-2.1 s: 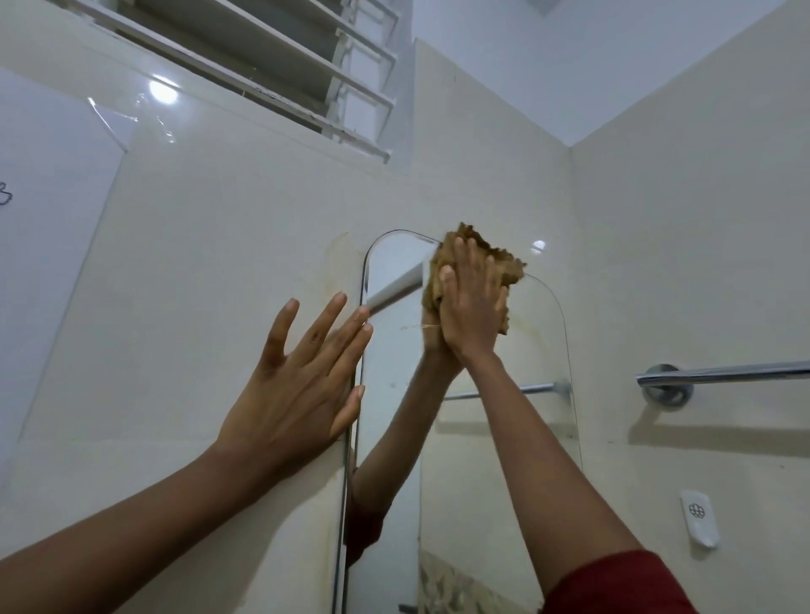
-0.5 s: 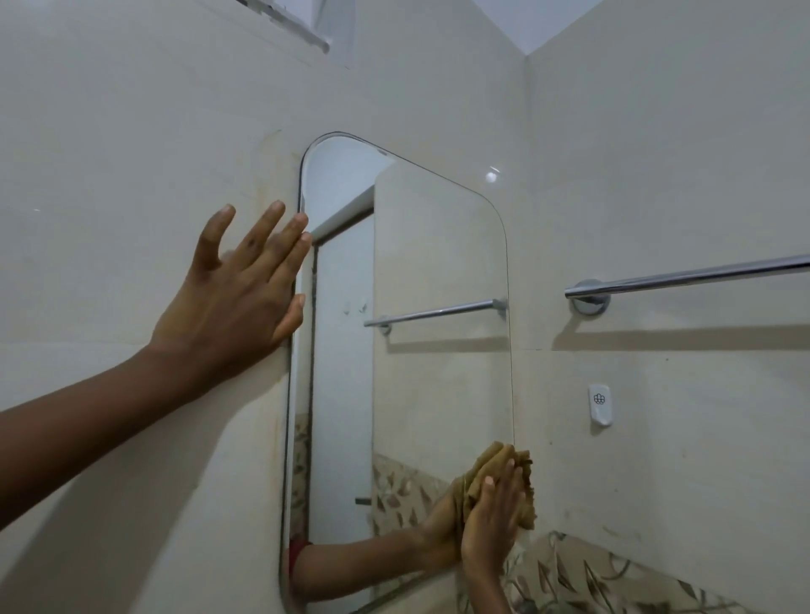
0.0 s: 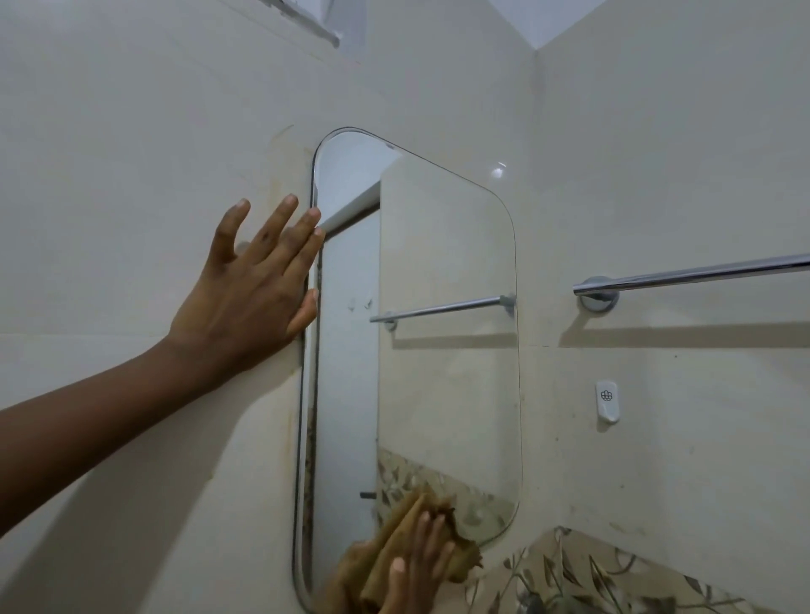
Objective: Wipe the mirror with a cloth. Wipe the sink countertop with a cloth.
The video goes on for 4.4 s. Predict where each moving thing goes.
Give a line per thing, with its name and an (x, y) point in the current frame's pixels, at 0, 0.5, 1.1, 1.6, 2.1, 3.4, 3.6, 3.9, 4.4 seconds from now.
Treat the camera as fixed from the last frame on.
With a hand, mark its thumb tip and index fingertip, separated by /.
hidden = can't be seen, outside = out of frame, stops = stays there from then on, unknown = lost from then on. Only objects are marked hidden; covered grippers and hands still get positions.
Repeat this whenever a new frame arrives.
brown cleaning cloth: hidden hidden (417, 182) (518, 293) (379, 363) (324, 609) outside outside outside

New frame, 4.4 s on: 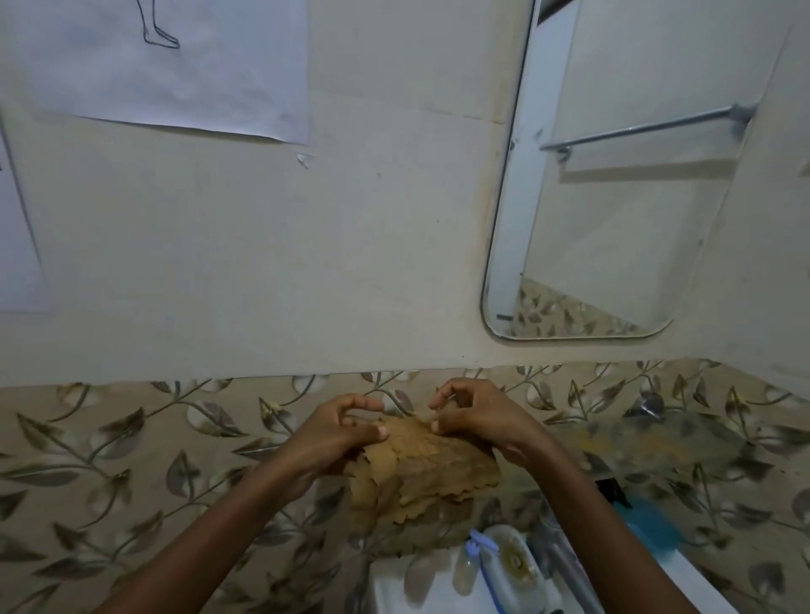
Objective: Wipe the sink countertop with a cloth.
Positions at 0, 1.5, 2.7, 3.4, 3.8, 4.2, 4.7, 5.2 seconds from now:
brown cleaning cloth: (418, 466) (506, 460) (584, 439) (632, 431) (722, 396) (666, 408) (656, 432) (597, 432)
left hand: (391, 427)/(387, 409) (399, 423)/(413, 420) (488, 443)/(500, 438) (493, 450)/(508, 444) (498, 454)/(507, 450) (489, 458)/(500, 437) (473, 461)/(491, 431) (458, 463)/(477, 443)
right hand: (432, 429)/(430, 412) (467, 466)/(453, 429) (580, 437)/(570, 416) (625, 427)/(616, 412) (742, 384)/(724, 382) (669, 410)/(671, 412) (640, 424)/(640, 421) (585, 425)/(581, 423)

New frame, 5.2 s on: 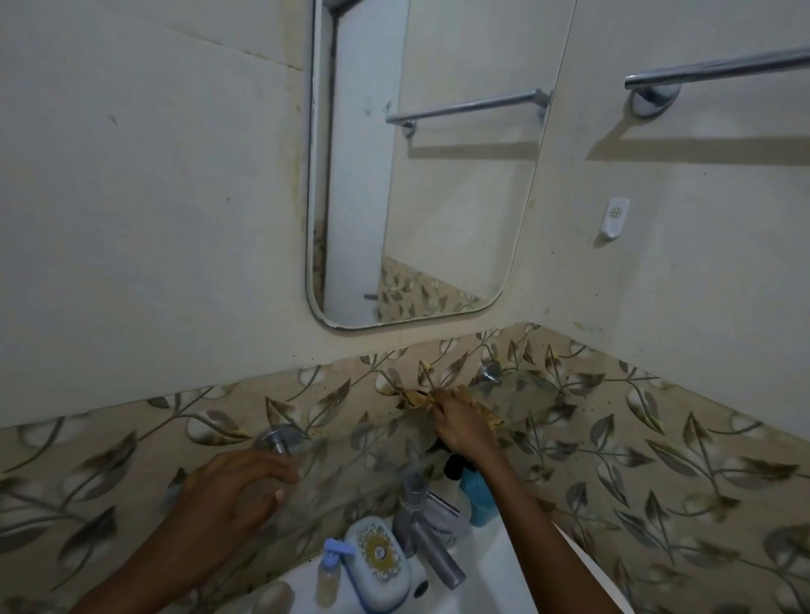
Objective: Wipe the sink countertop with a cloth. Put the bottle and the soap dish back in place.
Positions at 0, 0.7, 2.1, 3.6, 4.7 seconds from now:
brown cleaning cloth: (445, 408) (333, 461) outside (503, 480) (486, 506)
left hand: (285, 489)/(306, 461) (194, 520)/(214, 501) outside (508, 500)/(506, 475) (272, 611)/(265, 586)
right hand: (434, 403)/(432, 401) (303, 453)/(304, 431) outside (522, 476)/(518, 457) (339, 590)/(352, 554)

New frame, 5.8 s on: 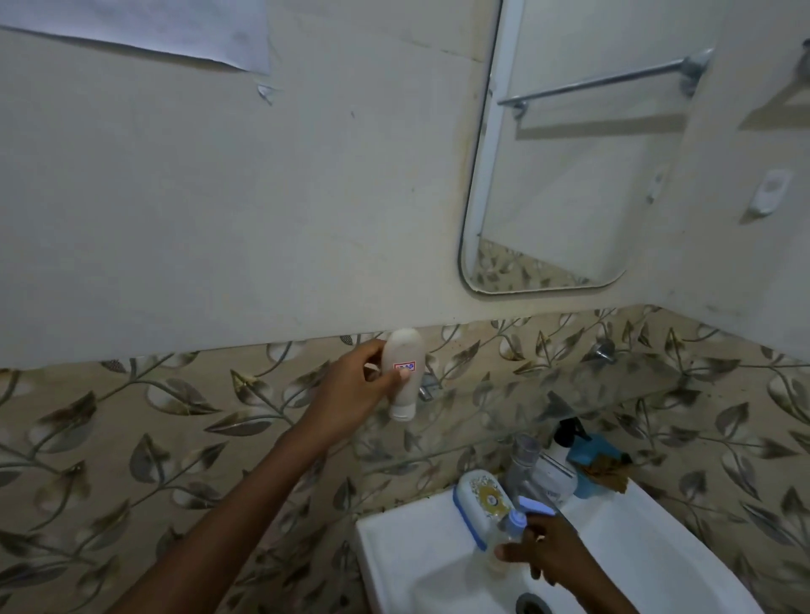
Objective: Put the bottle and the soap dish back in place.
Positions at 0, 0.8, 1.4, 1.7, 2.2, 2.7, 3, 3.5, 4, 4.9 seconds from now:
beige squeeze bottle: (402, 372) (400, 390) stops
clear bottle with blue pump: (505, 542) (456, 373) (454, 385) stops
white and blue soap dish: (483, 505) (483, 505) (483, 505) (482, 505) (569, 507) (524, 390) (504, 389) stops
white spray bottle with black trigger: (554, 472) (554, 472) (554, 472) (554, 472) (554, 472) (554, 472) (554, 472) (554, 472) (557, 465) (696, 426)
left hand: (408, 368)/(405, 347) (404, 404)/(396, 373) (376, 424)/(374, 383) (363, 431)/(370, 404) (408, 457)/(423, 447) (422, 452)/(437, 444) (423, 451)/(437, 445) (475, 467)/(492, 462) (489, 469)/(515, 469) (564, 413)/(591, 420)
right hand: (497, 556)/(504, 521) (435, 384)/(454, 381) (504, 493)/(504, 498) (468, 532)/(507, 499) (559, 525)/(590, 501) (516, 405)/(546, 379) (494, 402)/(528, 376) (593, 471)/(589, 474) (550, 440)/(558, 441) (725, 386)/(728, 387)

